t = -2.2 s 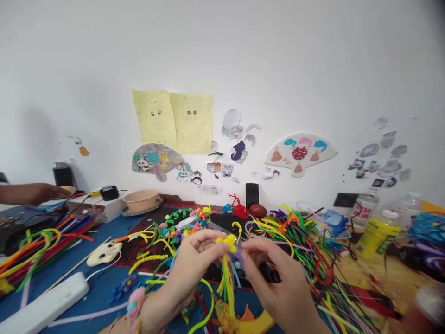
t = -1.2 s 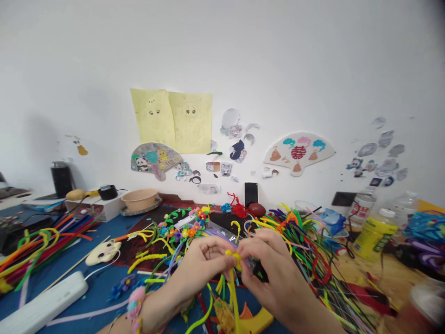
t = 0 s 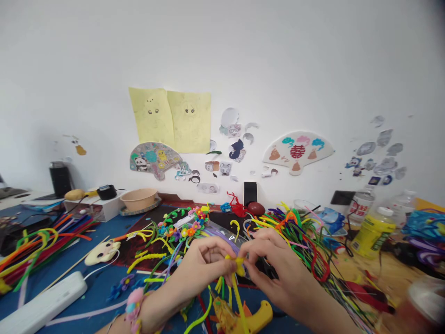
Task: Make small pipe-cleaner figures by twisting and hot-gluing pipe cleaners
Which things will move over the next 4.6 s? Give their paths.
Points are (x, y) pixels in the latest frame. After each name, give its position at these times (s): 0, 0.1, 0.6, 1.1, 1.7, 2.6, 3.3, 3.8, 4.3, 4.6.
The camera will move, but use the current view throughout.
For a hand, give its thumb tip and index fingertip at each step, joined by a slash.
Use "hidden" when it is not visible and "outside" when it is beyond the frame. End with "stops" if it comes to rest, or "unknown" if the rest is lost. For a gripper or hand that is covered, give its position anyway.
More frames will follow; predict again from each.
yellow pipe-cleaner figure: (237, 263) (237, 264) (237, 263) (234, 249) (232, 250) (229, 260) (239, 268) (238, 250) (232, 241) (235, 245)
left hand: (242, 264)/(237, 260) (242, 263)/(238, 260) (240, 261)/(238, 259) (240, 261)/(244, 247) (232, 252)/(238, 260) (225, 261)/(235, 267) (239, 272)/(241, 283) (239, 254)/(240, 270) (235, 246)/(238, 259) (238, 247)/(239, 248)
right hand: (254, 260)/(251, 268) (254, 260)/(250, 269) (251, 259)/(253, 269) (248, 253)/(246, 257) (248, 249)/(240, 244) (249, 245)/(244, 249) (246, 257)/(234, 253) (246, 246)/(240, 246) (240, 244)/(229, 233) (240, 242)/(230, 234)

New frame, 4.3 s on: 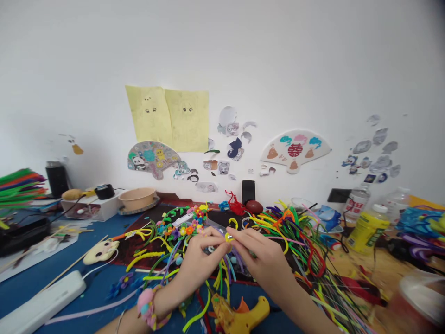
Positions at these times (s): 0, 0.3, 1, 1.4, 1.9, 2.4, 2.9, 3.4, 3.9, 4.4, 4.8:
left hand: (232, 243)/(235, 255) (234, 244)/(236, 245) (229, 237)/(229, 238) (233, 241)/(233, 237) (230, 237)/(231, 238) (228, 238)/(227, 238) (227, 241)/(227, 247) (229, 246)/(231, 250) (231, 249)/(231, 248) stops
right hand: (237, 241)/(226, 230) (237, 239)/(227, 231) (238, 239)/(230, 235) (235, 233)/(235, 237) (239, 233)/(237, 236) (236, 237)/(236, 243) (240, 250)/(229, 248) (242, 250)/(232, 250) (239, 248)/(234, 252) (237, 247)/(233, 244) (237, 241)/(231, 243)

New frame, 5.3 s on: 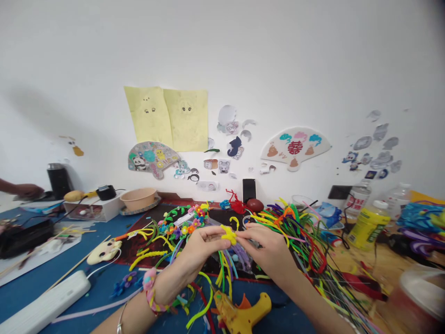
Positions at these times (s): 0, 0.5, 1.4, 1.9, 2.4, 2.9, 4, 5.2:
yellow pipe-cleaner figure: (229, 236) (227, 231) (230, 242) (224, 232) (226, 236) (231, 252) (232, 247) (231, 247)
left hand: (234, 244)/(235, 232) (229, 235)/(231, 235) (235, 244)/(236, 241) (226, 232)/(227, 228) (229, 235)/(227, 231) (234, 245)/(232, 242) (234, 244)/(228, 242) (232, 243)/(227, 242)
right hand: (241, 236)/(236, 238) (240, 243)/(229, 239) (237, 244)/(235, 245) (230, 243)/(227, 239) (235, 238)/(229, 237) (236, 247)/(229, 246) (239, 241)/(234, 243) (238, 244)/(237, 241)

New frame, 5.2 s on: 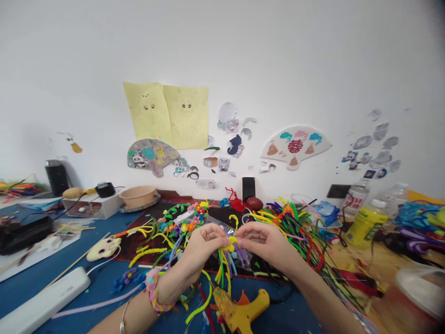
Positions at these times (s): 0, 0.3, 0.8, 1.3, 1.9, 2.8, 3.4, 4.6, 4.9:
yellow pipe-cleaner figure: (231, 244) (230, 255) (229, 253) (228, 257) (229, 268) (232, 260) (234, 252) (235, 239) (231, 241)
left hand: (231, 241)/(226, 240) (232, 250)/(231, 246) (233, 248)/(229, 244) (231, 253)/(231, 246) (233, 264)/(235, 258) (236, 255)/(230, 250) (235, 247)/(227, 246) (235, 240)/(238, 236) (235, 244)/(233, 239)
right hand: (237, 241)/(237, 238) (237, 256)/(229, 250) (234, 244)/(229, 246) (240, 250)/(228, 252) (245, 268)/(235, 272) (240, 259)/(239, 268) (239, 252)/(234, 256) (239, 233)/(239, 238) (236, 243)/(239, 251)

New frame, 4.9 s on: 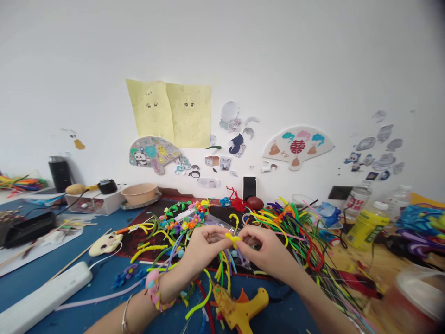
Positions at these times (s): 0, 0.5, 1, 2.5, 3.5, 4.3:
left hand: (236, 242)/(234, 238) (232, 238)/(231, 225) (227, 236)/(228, 223) (229, 241)/(230, 246) (227, 234)/(226, 244) (230, 234)/(231, 245)
right hand: (237, 241)/(240, 249) (234, 241)/(241, 261) (232, 243)/(235, 264) (235, 238)/(234, 240) (239, 235)/(240, 252) (237, 233)/(232, 234)

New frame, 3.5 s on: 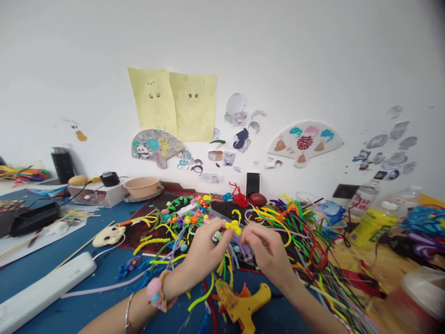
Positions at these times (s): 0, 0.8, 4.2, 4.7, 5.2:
yellow pipe-cleaner figure: (234, 227) (234, 228) hidden hidden (207, 288)
right hand: (244, 232)/(245, 248) (242, 229)/(237, 231) unknown

